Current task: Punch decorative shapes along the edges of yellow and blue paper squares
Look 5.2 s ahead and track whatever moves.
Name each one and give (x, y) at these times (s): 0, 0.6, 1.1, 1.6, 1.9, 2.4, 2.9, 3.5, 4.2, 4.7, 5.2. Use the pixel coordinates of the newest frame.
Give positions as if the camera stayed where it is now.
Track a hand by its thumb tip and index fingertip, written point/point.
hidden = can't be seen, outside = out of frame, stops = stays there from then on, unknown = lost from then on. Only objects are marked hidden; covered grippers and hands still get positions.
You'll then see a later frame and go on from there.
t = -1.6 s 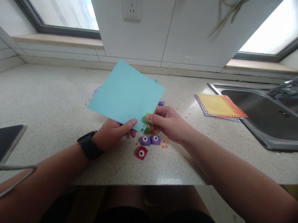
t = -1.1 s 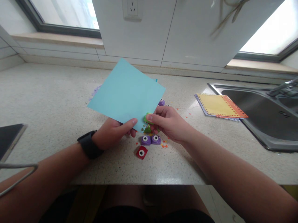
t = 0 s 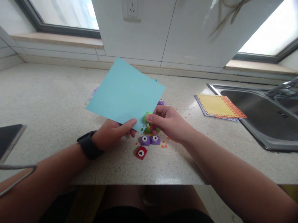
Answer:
light blue paper square: (126, 94) (124, 90) (135, 94) (141, 101) (143, 102) (143, 103) (143, 102) (134, 92) (124, 83) (126, 87) (115, 99)
green craft punch: (148, 118) (165, 106) (165, 123) (164, 126) stops
red craft punch: hidden (156, 108) (156, 108) (156, 108) (156, 108) (156, 108) (156, 108) (156, 108) (156, 108) (184, 83) (212, 80)
left hand: (136, 121)/(133, 133) (134, 117)/(127, 133) (135, 121)/(131, 125) (134, 119)/(131, 127) (134, 119)/(131, 126) (134, 117)/(130, 127) (135, 119)/(133, 129) (131, 110)/(127, 118) (126, 103)/(124, 112) (129, 108)/(126, 117) (133, 116)/(127, 128)
right hand: (144, 116)/(150, 120) (163, 101)/(163, 108) (163, 126)/(164, 126) (164, 125)/(163, 127) (174, 118)/(165, 119) (163, 106)/(167, 112) (164, 105)/(168, 111) (168, 101)/(164, 100) (156, 110)/(155, 107) (183, 85)/(179, 86) (192, 96)/(198, 82)

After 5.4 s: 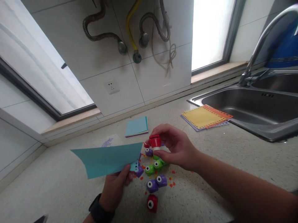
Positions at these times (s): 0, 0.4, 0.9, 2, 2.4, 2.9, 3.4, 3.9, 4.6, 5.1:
light blue paper square: (110, 159) (109, 161) (109, 161) (121, 148) (125, 147) (126, 150) (125, 150) stops
red craft punch: (155, 141) (152, 147) (151, 149) (148, 149) (144, 154) (144, 157) (143, 160) stops
left hand: (130, 164)/(131, 178) (131, 165)/(130, 178) (130, 165)/(130, 179) (131, 165)/(131, 179) (133, 166)/(131, 178) (135, 168)/(135, 175) (136, 169)/(138, 174) (137, 170)/(138, 171) (137, 170)/(138, 174) (137, 170)/(137, 175)
right hand: (154, 156)/(155, 137) (151, 161)/(152, 143) (149, 163)/(149, 145) (144, 154)/(146, 146) (141, 156)/(144, 159) (139, 159)/(143, 161) (138, 160)/(144, 163) stops

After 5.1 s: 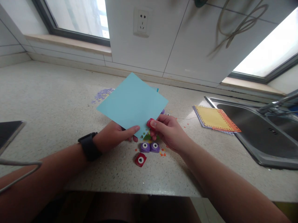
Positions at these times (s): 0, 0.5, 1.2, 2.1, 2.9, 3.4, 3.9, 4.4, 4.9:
light blue paper square: (133, 104) (133, 104) (132, 104) (132, 102) (129, 98) (130, 98) stops
red craft punch: (151, 124) (151, 124) (151, 124) (155, 121) (168, 117) (168, 145) (164, 145) stops
left hand: (141, 129)/(137, 133) (140, 128)/(136, 134) (141, 129)/(137, 134) (140, 128)/(133, 136) (136, 120)/(127, 135) stops
right hand: (149, 122)/(150, 127) (149, 122)/(151, 127) (149, 122)/(151, 127) (152, 119)/(155, 124) (167, 118)/(164, 117) (171, 149)/(166, 147) (165, 148)/(163, 146) (166, 144)/(172, 142) (169, 120)/(169, 120)

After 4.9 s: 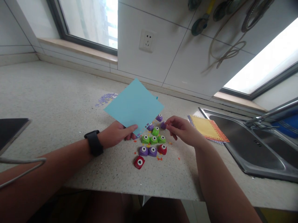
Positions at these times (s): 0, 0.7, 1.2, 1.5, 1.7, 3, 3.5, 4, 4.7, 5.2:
light blue paper square: (135, 107) (134, 107) (135, 107) (135, 106) (135, 107) (123, 111) (120, 114) (118, 113) (117, 113) (115, 113)
purple craft punch: (159, 118) (159, 118) (160, 117) (159, 119) (159, 119) (211, 111) (203, 117) (204, 118) stops
right hand: (166, 127)/(166, 127) (169, 123)/(167, 122) (159, 118)/(160, 116) (158, 120)/(160, 119) (158, 119)/(160, 119) (185, 119)/(189, 111) (177, 126)/(185, 114) (176, 128)/(186, 115) stops

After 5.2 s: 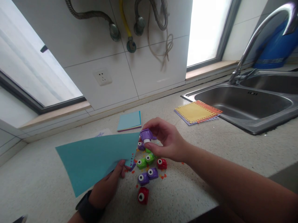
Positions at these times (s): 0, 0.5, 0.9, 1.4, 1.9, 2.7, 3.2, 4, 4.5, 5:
light blue paper square: (96, 159) (93, 164) (88, 181) (101, 170) (112, 142) (115, 143) stops
purple craft punch: (146, 136) (144, 140) (144, 146) (143, 148) (138, 146) (136, 152) stops
left hand: (125, 160)/(121, 177) (124, 162)/(121, 178) (122, 159)/(120, 176) (122, 161)/(120, 179) (122, 162)/(123, 176) (125, 162)/(125, 171) stops
right hand: (144, 149)/(145, 131) (144, 152)/(139, 135) (145, 162)/(137, 143) (143, 161)/(138, 145) (132, 150)/(140, 148) (130, 155)/(139, 154) (132, 153)/(140, 154) (130, 153)/(140, 153) (131, 153)/(141, 153) (130, 157)/(140, 156)

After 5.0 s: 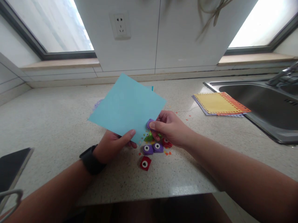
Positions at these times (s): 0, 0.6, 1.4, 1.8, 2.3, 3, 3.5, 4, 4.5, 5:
light blue paper square: (128, 107) (126, 106) (130, 104) (129, 105) (128, 104) (118, 100) (116, 100) (114, 104) (108, 112) (102, 116)
purple craft punch: (151, 125) (159, 113) (164, 113) (164, 121) (164, 124) (165, 122) (165, 122) (165, 122) (165, 122) hidden
purple craft punch: (166, 113) (166, 113) (166, 113) (166, 113) (166, 113) (166, 113) (166, 115) (171, 100) (188, 92) (182, 116)
left hand: (136, 132)/(134, 137) (133, 127)/(132, 138) (133, 125)/(129, 143) (133, 125)/(128, 141) (133, 125)/(128, 141) (130, 119)/(123, 135) (130, 119)/(123, 133) (130, 121)/(123, 137) stops
right hand: (145, 126)/(154, 129) (157, 110)/(163, 114) (160, 112)/(161, 114) (162, 120)/(167, 123) (162, 122)/(169, 128) (168, 110)/(168, 108) (165, 116)/(164, 115) (169, 103)/(169, 97) (183, 104)/(193, 85) (170, 135)/(184, 109)

